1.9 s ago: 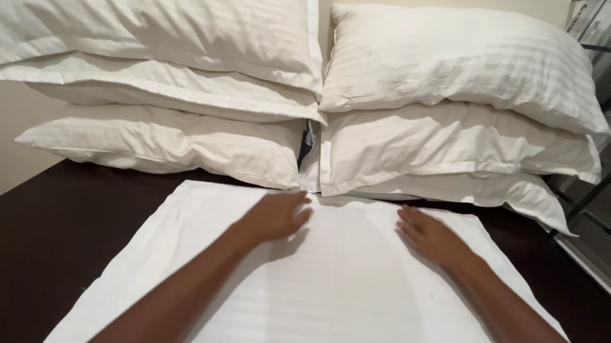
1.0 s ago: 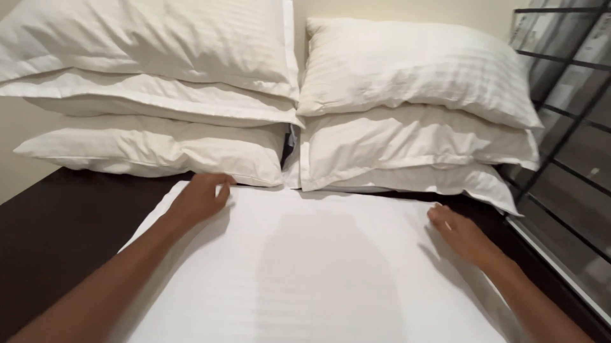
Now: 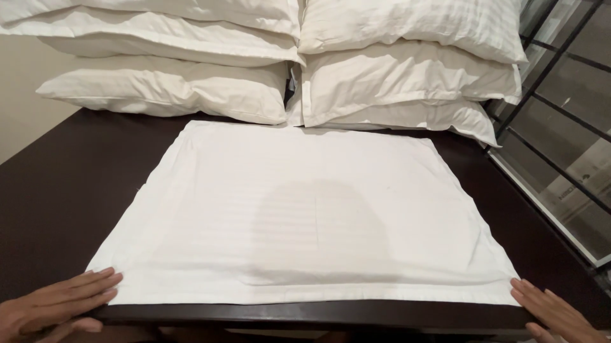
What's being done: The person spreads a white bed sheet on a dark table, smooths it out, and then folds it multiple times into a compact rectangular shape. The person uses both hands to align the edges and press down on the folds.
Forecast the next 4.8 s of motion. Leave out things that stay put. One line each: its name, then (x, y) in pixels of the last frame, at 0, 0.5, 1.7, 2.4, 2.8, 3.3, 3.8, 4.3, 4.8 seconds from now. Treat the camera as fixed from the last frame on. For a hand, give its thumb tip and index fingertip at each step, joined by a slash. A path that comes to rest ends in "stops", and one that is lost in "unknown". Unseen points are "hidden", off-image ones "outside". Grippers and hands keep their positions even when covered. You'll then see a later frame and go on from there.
white bed sheet: (307, 212) (307, 212) (312, 210) (312, 198) (313, 206) (313, 233) (311, 237) (312, 220) (311, 222)
left hand: (96, 323)/(118, 293) (71, 307)/(99, 295) (70, 233)/(82, 236) (136, 183)/(140, 191) (133, 212)/(131, 222) (110, 252)/(111, 258) (102, 236)/(114, 239) (136, 181)/(140, 192) (145, 191)/(145, 202)
right hand: (523, 325)/(506, 290) (533, 312)/(522, 299) (544, 255)/(537, 257) (501, 206)/(490, 221) (503, 247)/(502, 253) (524, 281)/(523, 288) (526, 272)/(528, 277) (496, 222)/(497, 225) (490, 229)/(488, 236)

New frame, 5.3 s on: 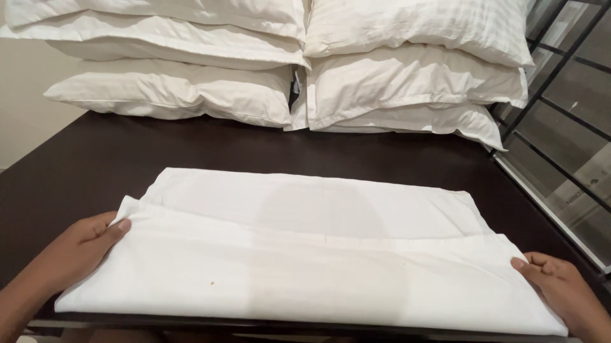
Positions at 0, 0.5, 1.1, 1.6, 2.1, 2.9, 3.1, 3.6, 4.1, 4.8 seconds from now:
white bed sheet: (313, 251) (314, 247) (318, 230) (320, 225) (320, 212) (314, 217) stops
left hand: (134, 222)/(128, 239) (143, 194)/(144, 210) (168, 174)/(164, 183) (168, 160)/(162, 174) (177, 151)/(168, 163) (310, 228)/(312, 198) (303, 229)/(298, 205) (148, 206)/(126, 182) (310, 200)/(321, 174) (193, 171)/(184, 151)
right hand: (514, 260)/(510, 271) (509, 242)/(507, 252) (484, 213)/(484, 219) (485, 200)/(485, 206) (473, 190)/(477, 193) (307, 238)/(308, 203) (307, 234)/(311, 205) (466, 230)/(484, 212) (326, 204)/(329, 182) (460, 205)/(475, 191)

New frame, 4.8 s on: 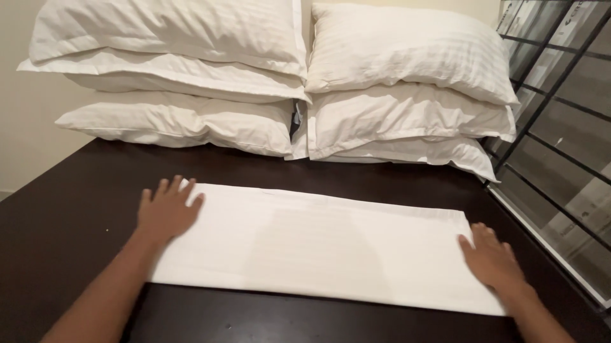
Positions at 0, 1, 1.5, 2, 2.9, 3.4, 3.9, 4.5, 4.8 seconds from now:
left hand: (202, 197)/(194, 177) (251, 203)/(247, 183) (230, 189)/(229, 176) (259, 255)/(260, 225) (321, 219)/(318, 208) (219, 198)/(209, 179) (294, 216)/(292, 199) (194, 213)/(190, 192) (185, 205)/(176, 188)
right hand: (458, 236)/(473, 222) (388, 225)/(402, 205) (421, 226)/(431, 206) (392, 273)/(401, 243) (319, 225)/(324, 205) (431, 230)/(447, 215) (368, 236)/(369, 212) (435, 253)/(451, 234) (432, 248)/(443, 229)

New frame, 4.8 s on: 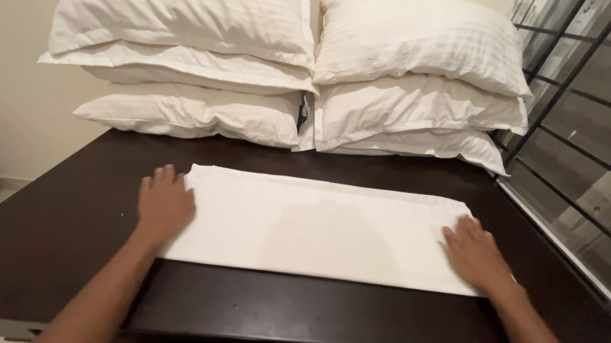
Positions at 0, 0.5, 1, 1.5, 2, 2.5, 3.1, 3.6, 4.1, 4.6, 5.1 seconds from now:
white bed sheet: (325, 229) (325, 229) (325, 229) (325, 229) (325, 229) (325, 229) (325, 229) (330, 233) (328, 241) (326, 251) (326, 243)
left hand: (196, 191)/(188, 175) (315, 212)/(318, 194) (209, 169)/(203, 156) (331, 230)/(333, 207) (209, 184)/(204, 165) (307, 242)/(305, 218) (189, 256)/(199, 221) (145, 265)/(161, 245) (131, 268)/(146, 254) (118, 273)/(133, 266) (120, 237)/(126, 233)
right hand: (439, 236)/(451, 218) (339, 213)/(351, 191) (450, 212)/(466, 199) (340, 236)/(350, 209) (463, 235)/(484, 221) (366, 262)/(377, 233) (480, 291)/(480, 254) (519, 314)/(501, 293) (528, 322)/(516, 306) (528, 322)/(517, 308) (532, 289)/(529, 288)

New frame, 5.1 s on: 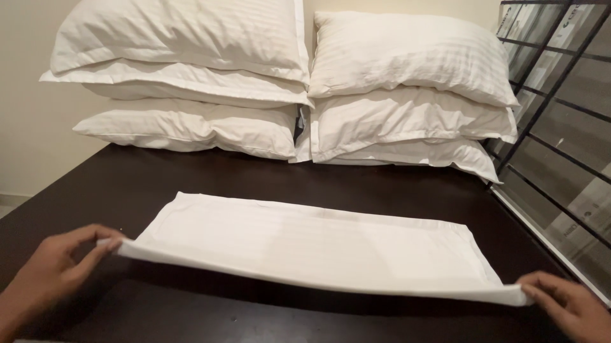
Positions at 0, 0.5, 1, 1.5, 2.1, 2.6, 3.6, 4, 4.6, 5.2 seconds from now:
white bed sheet: (320, 250) (319, 236) (317, 230) (310, 233) stops
left hand: (117, 248)/(122, 244) (164, 189)/(161, 189) (178, 194)/(167, 183) (317, 220)/(321, 211) (252, 218)/(252, 198) (198, 202)/(192, 187) (198, 209)/(196, 192) (211, 203)/(209, 185) (269, 221)/(270, 201) (193, 202)/(198, 192)
right hand: (522, 291)/(519, 290) (476, 226)/(472, 228) (455, 218)/(460, 214) (313, 236)/(314, 204) (366, 235)/(376, 214) (445, 235)/(455, 220) (443, 238)/(451, 221) (437, 230)/(447, 211) (350, 239)/(357, 216) (444, 240)/(451, 225)

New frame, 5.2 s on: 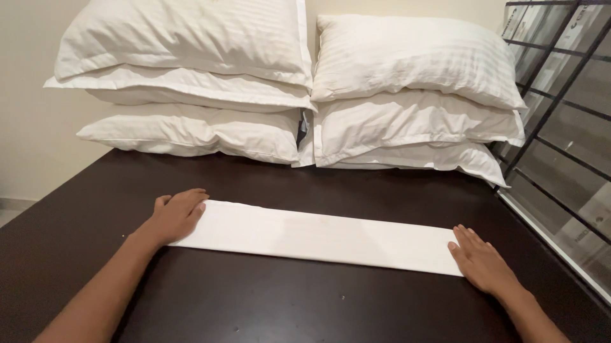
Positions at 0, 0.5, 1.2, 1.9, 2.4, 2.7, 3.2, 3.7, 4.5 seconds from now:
white bed sheet: (324, 238) (324, 238) (324, 238) (324, 238) (324, 238) (324, 238) (315, 243) (317, 238) (286, 180)
left hand: (198, 206)/(202, 196) (202, 202)/(204, 199) (223, 200)/(225, 196) (374, 251)/(379, 247) (315, 226)/(317, 214) (323, 229)/(317, 218) (326, 226)/(317, 220) (330, 223)/(313, 224) (312, 124)/(321, 107)
right hand: (451, 244)/(458, 229) (453, 247)/(460, 230) (468, 244)/(487, 238) (469, 269)/(493, 275) (385, 261)/(393, 245) (333, 277)/(340, 257) (336, 269)/(337, 254) (333, 258)/(333, 251) (340, 140)/(337, 141)

